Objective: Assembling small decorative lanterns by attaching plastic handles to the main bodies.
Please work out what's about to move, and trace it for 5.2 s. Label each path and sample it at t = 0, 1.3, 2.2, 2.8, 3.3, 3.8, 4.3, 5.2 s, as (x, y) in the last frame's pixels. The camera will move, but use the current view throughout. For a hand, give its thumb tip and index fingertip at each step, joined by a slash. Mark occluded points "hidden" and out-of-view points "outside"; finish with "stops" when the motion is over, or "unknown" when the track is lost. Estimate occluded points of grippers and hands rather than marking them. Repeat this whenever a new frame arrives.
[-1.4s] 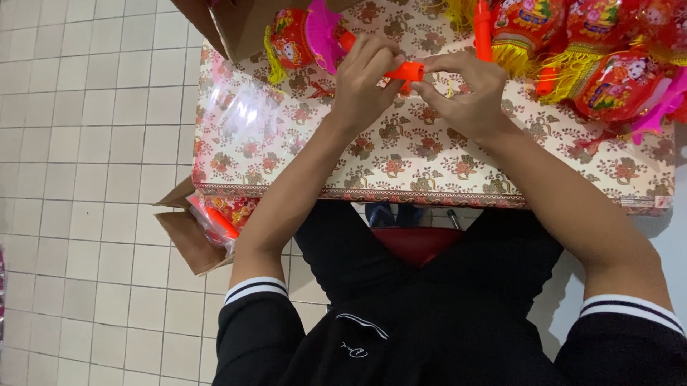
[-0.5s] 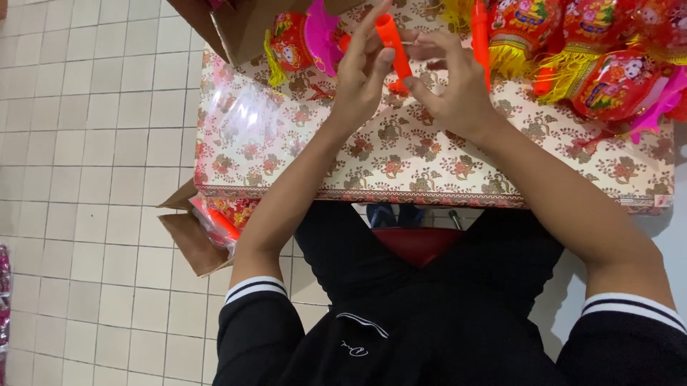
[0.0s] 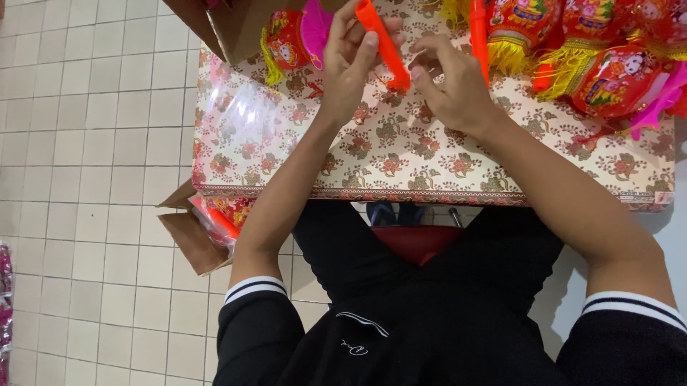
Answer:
orange plastic handle tube: (380, 39) (437, 49) (432, 58) (438, 60) (434, 55) (435, 38) (432, 37) (426, 57)
small orange handle tip: (396, 85) (388, 57) (386, 62) (387, 64) (383, 60) (377, 53) (373, 53) (385, 60)
left hand: (375, 35)/(371, 3) (407, 68)/(407, 29) (407, 70)/(406, 30) (412, 70)/(408, 28) (409, 66)/(403, 23) (405, 60)/(394, 14) (401, 62)/(389, 39) (405, 66)/(399, 51)
right hand: (413, 67)/(414, 50) (446, 36)/(457, 45) (433, 47)/(440, 49) (445, 29)/(460, 11) (454, 23)/(456, 21) (469, 13)/(463, 25) (455, 26)/(458, 19) (439, 38)/(433, 41)

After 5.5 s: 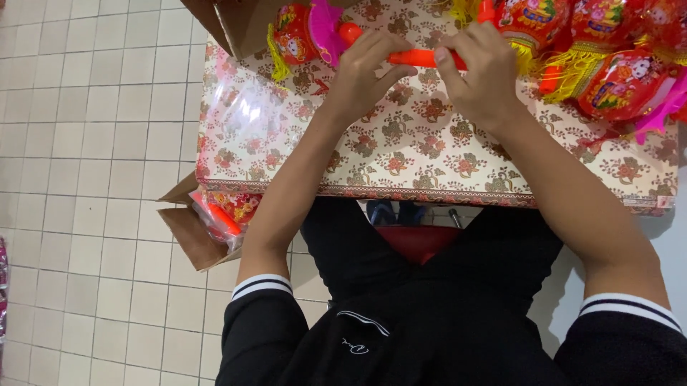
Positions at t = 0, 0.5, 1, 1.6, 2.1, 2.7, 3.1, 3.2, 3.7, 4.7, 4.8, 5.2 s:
orange plastic handle tube: (438, 59) (441, 68) (430, 70) (447, 59) (442, 59) (463, 63) (457, 143) (452, 149) (441, 159) (438, 137) (438, 136) (439, 131)
red lantern body with yellow tassel: (294, 35) (294, 35) (294, 35) (291, 45) (328, 54) (351, 59) (355, 57) (357, 57) (377, 60) (372, 58) stops
pink lantern top with orange bead: (326, 31) (326, 31) (326, 31) (352, 38) (353, 34) (386, 52) (390, 56) (391, 56) (410, 61) (407, 55) stops
small orange handle tip: (396, 58) (405, 65) (405, 67) (417, 50) (422, 49) (468, 29) (463, 99) (459, 106) (461, 125) (459, 105) (459, 103) (462, 98)
left hand: (416, 68)/(410, 50) (421, 75)/(416, 57) (422, 79)/(419, 62) (377, 27)/(369, 7) (340, 19)/(329, 21) (365, 38)/(373, 25) (374, 53)/(376, 28) (374, 52)/(377, 27) (399, 55)/(395, 33) (390, 53)/(388, 28) stops
right hand: (440, 48)/(440, 46) (444, 48)/(454, 77) (428, 59)/(436, 77) (437, 51)/(441, 51) (439, 55)/(429, 36) (424, 52)/(462, 3) (427, 63)/(428, 28) (425, 67)/(421, 27) (422, 72)/(430, 58) (420, 69)/(433, 36) (423, 68)/(433, 35) (428, 67)/(435, 30)

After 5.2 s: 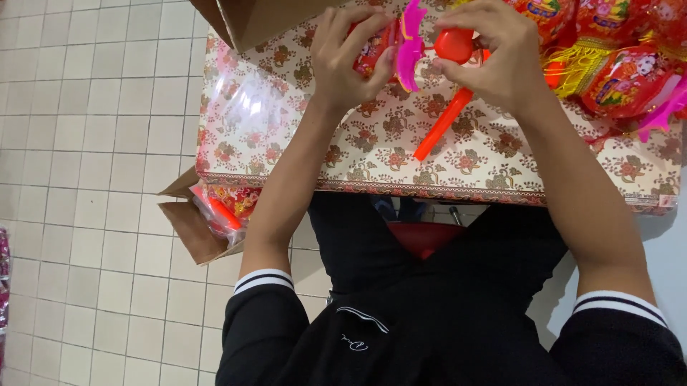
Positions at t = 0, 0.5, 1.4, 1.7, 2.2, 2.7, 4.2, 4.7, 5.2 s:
orange plastic handle tube: (442, 127) (421, 136) (434, 103) (428, 113) (425, 114) (428, 115) (408, 125) stops
red lantern body with yellow tassel: (375, 49) (353, 29) (357, 36) (359, 43) (354, 31) (356, 34) (410, 38) (406, 47) (416, 38)
pink lantern top with orange bead: (410, 45) (387, 29) (384, 26) (384, 55) (399, 55) (400, 53) (455, 54) (454, 61) (465, 52)
small orange handle tip: (466, 93) (432, 97) (462, 69) (454, 80) (451, 83) (448, 82) (444, 120) stops
left hand: (394, 44)/(390, 22) (366, 19)/outside (351, 16)/outside (406, 51)/outside (430, 70)/(424, 32) (436, 73)/(423, 29) (415, 90)/outside (411, 75)/(393, 11) (392, 59)/(390, 0)
right hand: (432, 62)/(440, 23) (450, 55)/(451, 19) (454, 27)/(452, 25) (443, 40)/(442, 38) (437, 45)/(438, 43) (438, 48)/(434, 33) (433, 80)/(444, 11) (421, 93)/(445, 23) (425, 85)/(452, 3)

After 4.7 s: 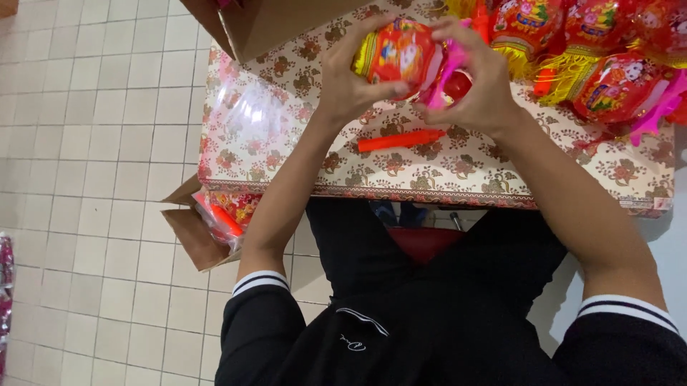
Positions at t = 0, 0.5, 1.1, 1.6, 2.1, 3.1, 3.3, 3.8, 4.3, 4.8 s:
red lantern body with yellow tassel: (400, 58) (409, 49) (398, 55) (411, 53) (404, 51) (410, 44) (404, 49) (404, 52) (397, 50) (400, 56)
pink lantern top with orange bead: (447, 71) (457, 62) (438, 72) (457, 63) (446, 70) (457, 56) (450, 59) (450, 60) (442, 66) (450, 61)
left hand: (406, 84)/(387, 24) (386, 69)/(384, 14) (376, 43)/(382, 30) (407, 91)/(395, 17) (390, 74)/(388, 39) (407, 81)/(386, 10) (400, 73)/(384, 18) (387, 66)/(380, 11) (381, 46)/(382, 14) (344, 31)/(371, 57)
right hand: (415, 101)/(437, 35) (420, 94)/(443, 16) (419, 90)/(418, 50) (417, 105)/(445, 24) (422, 81)/(431, 41) (425, 104)/(452, 28) (423, 96)/(443, 40) (424, 96)/(439, 36) (420, 87)/(426, 53) (423, 87)/(434, 48)

